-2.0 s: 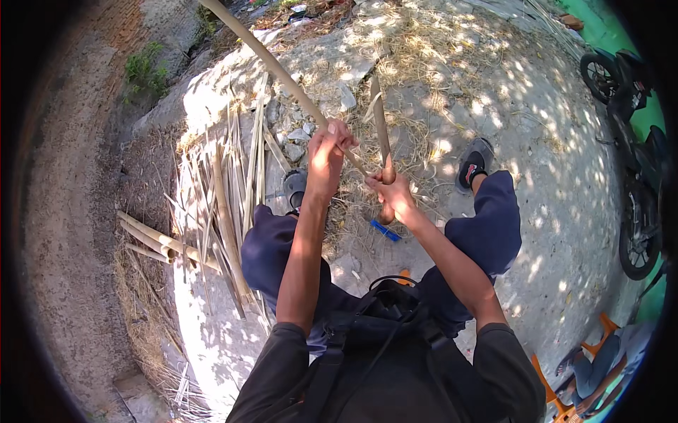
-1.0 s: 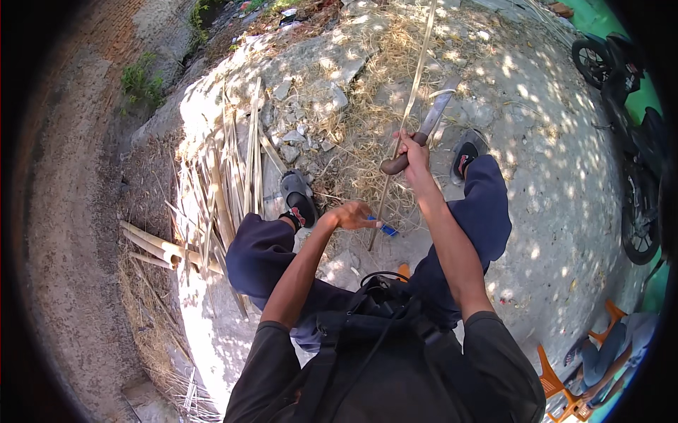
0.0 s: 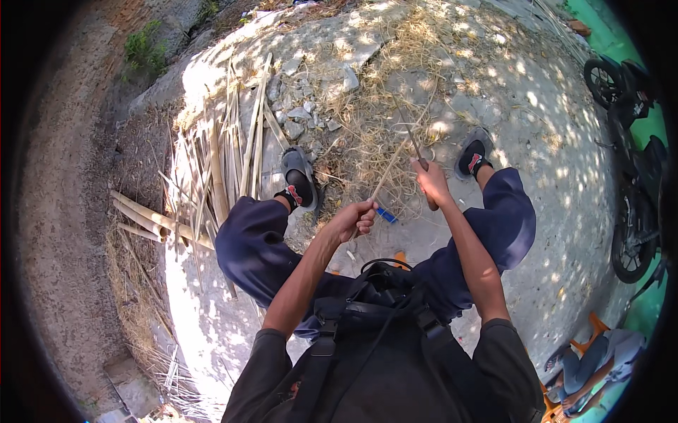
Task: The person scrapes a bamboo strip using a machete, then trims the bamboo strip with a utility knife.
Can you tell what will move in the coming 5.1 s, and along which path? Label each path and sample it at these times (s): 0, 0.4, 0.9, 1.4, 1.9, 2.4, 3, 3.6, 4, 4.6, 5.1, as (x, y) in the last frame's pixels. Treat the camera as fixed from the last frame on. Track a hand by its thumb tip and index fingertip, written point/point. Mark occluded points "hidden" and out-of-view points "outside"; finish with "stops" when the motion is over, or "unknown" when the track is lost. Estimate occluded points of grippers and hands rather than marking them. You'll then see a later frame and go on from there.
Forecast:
long thin bamboo strip: (397, 155) (397, 162) (403, 168) (400, 176) (406, 186) (390, 177) (389, 180) (387, 184) (386, 185) (386, 192) (378, 197)
wooden-handled machete: (417, 153) (373, 179) (372, 180) (366, 185) (392, 163) (358, 175) (363, 175) (376, 172) (357, 183) (388, 165) (391, 163)
left hand: (370, 199)/(375, 207) (375, 195)/(375, 208) (382, 204)/(377, 222) (382, 204)/(375, 219) (383, 219)/(373, 230) (364, 213)/(352, 229) (356, 226)/(352, 231) (356, 229)/(346, 239) (357, 228)/(344, 240) (347, 235)/(336, 241) (326, 240)/(317, 253)
right hand: (413, 161)/(419, 178) (404, 204)/(417, 205) (399, 212)/(410, 205) (398, 215)/(403, 206) (412, 197)/(417, 191) (394, 207)/(398, 199) (399, 206)/(402, 196) (403, 204)/(405, 193) (398, 208)/(400, 197) (410, 198)/(415, 188) (411, 193)/(415, 184)

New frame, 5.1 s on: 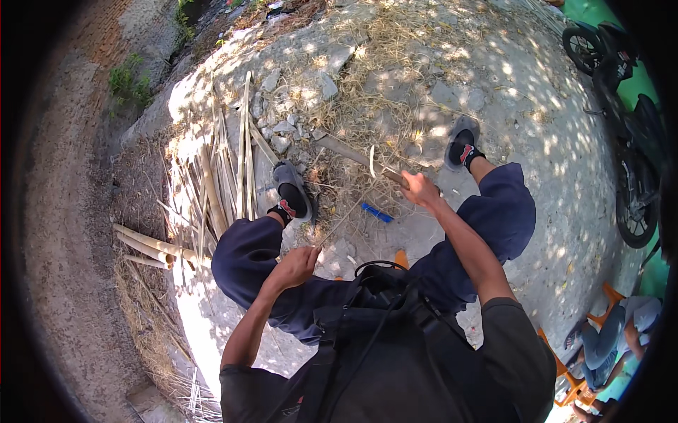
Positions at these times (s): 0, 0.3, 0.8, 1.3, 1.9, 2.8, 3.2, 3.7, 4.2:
long thin bamboo strip: (362, 201) (349, 203) (332, 218) (323, 228) (305, 236) (276, 219) (280, 225) (262, 160) (289, 110)
wooden-handled machete: (373, 165) (347, 182) (371, 163) (387, 163) (398, 166) (421, 170) (397, 177) (376, 187) (365, 183)
left hand: (317, 250)/(311, 263) (314, 253)/(305, 262) (280, 274)/(273, 285) (244, 303)/(237, 314) (214, 306)/(186, 278) (217, 294)/(218, 231) (152, 281)/(179, 257) (91, 149)/(152, 123) (135, 150)/(179, 67)
right hand: (397, 192)/(401, 183) (379, 205)/(382, 194) (397, 190)/(401, 180) (406, 183)/(412, 177) (412, 186)/(416, 182) (420, 181)/(424, 181) (401, 192)/(406, 193) (382, 204)/(386, 204) (373, 197)/(377, 197)

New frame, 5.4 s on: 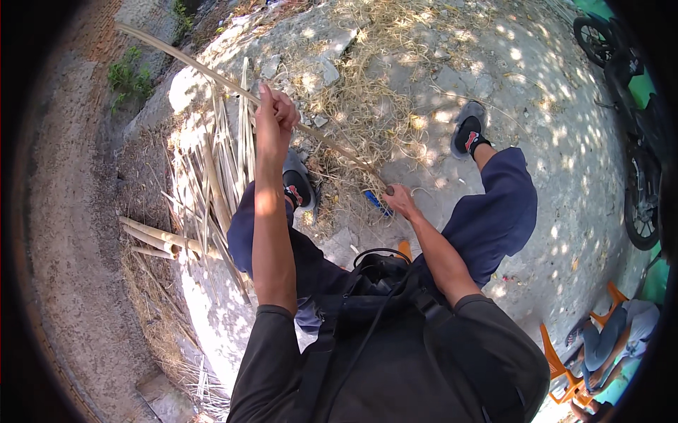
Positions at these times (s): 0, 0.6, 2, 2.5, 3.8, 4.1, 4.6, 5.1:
long thin bamboo strip: (270, 109) (266, 145) (227, 122) (226, 124) (239, 112) (239, 111) (238, 112) (228, 119)
wooden-handled machete: (379, 179) (373, 177) (358, 164) (369, 180) (364, 174) stops
left hand: (259, 87)/(285, 98) (291, 124)/(263, 84) (227, 89)/(202, 96) (236, 91)/(220, 97) (228, 100)/(247, 95) (229, 100)/(247, 95) (228, 101)/(246, 96) (214, 107)/(233, 104)
right hand: (384, 194)/(389, 193) (376, 191)/(379, 191) (367, 186)/(371, 185) (374, 191)/(380, 191) (373, 187)/(383, 182) (373, 186)/(383, 182) (371, 190)/(380, 181) (368, 191)/(379, 181)

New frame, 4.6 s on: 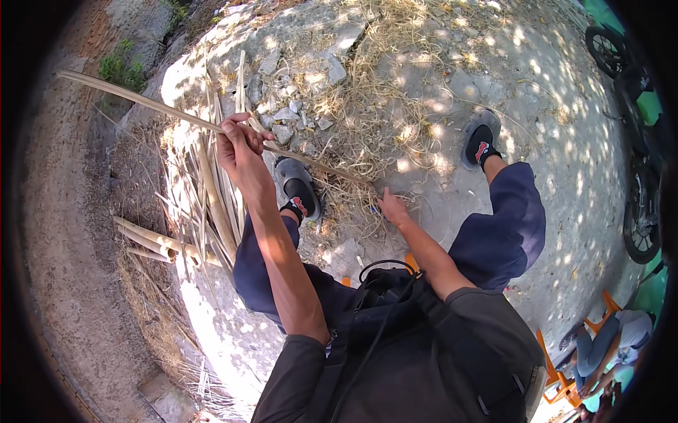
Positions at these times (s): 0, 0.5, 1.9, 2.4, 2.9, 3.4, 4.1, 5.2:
long thin bamboo strip: (239, 137) (227, 144) (210, 176) (215, 172) (219, 164) (218, 167) (216, 170) (226, 159)
wooden-handled machete: (371, 185) (366, 185) (370, 164) (370, 189) (374, 182) (375, 193) (370, 189) (384, 199)
left hand: (227, 124)/(248, 117) (210, 132)/(232, 125) (179, 167)/(208, 182) (183, 163)/(211, 179) (190, 153)/(217, 173) (189, 158)/(217, 176) (187, 158)/(213, 176) (213, 142)/(230, 173)
right hand: (377, 201)/(386, 191) (374, 201)/(385, 190) (380, 189)/(387, 189) (381, 208)/(389, 205) (386, 207)/(388, 215) (384, 212)/(393, 209) (377, 213)/(384, 207) (392, 213)/(401, 213)

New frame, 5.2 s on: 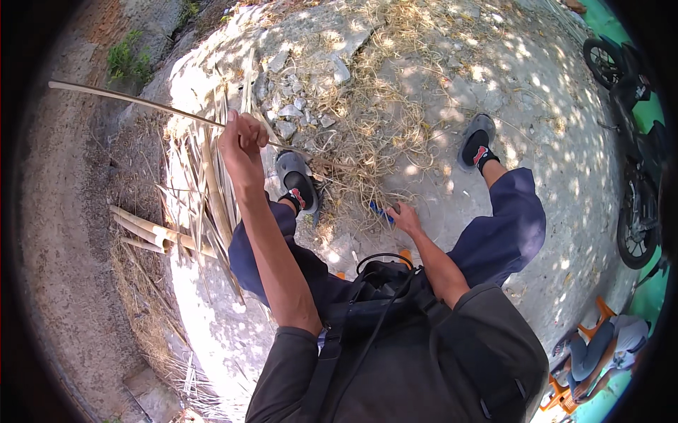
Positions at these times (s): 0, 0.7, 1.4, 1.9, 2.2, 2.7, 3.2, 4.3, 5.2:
long thin bamboo strip: (238, 130) (233, 143) (234, 142) (236, 139) (234, 140) (236, 137) (233, 141) (193, 184) (169, 188)
wooden-handled machete: (381, 195) (369, 185) (364, 185) (374, 191) (362, 182) (377, 196) (379, 200) (395, 171) (401, 169)
left hand: (228, 113)/(240, 143) (218, 122)/(233, 151) (218, 123)/(233, 151) (223, 121)/(236, 147) (220, 121)/(234, 150) (223, 117)/(237, 145) (217, 122)/(233, 149) (125, 221)/(150, 226) (142, 193)/(167, 200)
right hand: (389, 207)/(397, 208) (378, 205)/(386, 204) (373, 208)/(382, 204) (382, 208)/(388, 209) (376, 209)/(382, 204) (385, 212)/(391, 216) (387, 220)/(392, 217) (407, 203)/(413, 193) (415, 178)/(414, 172)

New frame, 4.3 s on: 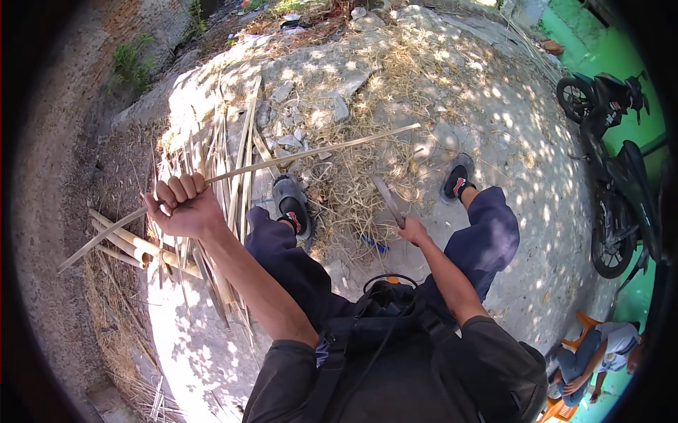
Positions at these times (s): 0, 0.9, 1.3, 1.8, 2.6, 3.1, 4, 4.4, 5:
long thin bamboo strip: (228, 174) (213, 167) (259, 117) (274, 121) (270, 120) (287, 100) (289, 108) (287, 107) (294, 105)
wooden-handled machete: (389, 202) (399, 197) (393, 200) (393, 201) (411, 170) (351, 133) (342, 152) (342, 145) (349, 151)
left hand: (145, 194)/(171, 207) (182, 165)/(205, 179) (261, 105)/(281, 108) (270, 104)/(286, 104) (286, 120)/(286, 108) (319, 118)/(312, 121) (318, 128)/(313, 128) (318, 121)/(311, 124) (323, 119)/(315, 118)
right hand: (399, 231)/(405, 223) (412, 205)/(410, 201) (406, 208)/(409, 205) (405, 210)/(404, 207) (418, 181)/(428, 189) (381, 183)/(375, 180) (374, 193)/(374, 184) (369, 188)/(372, 178) (371, 184)/(374, 174)

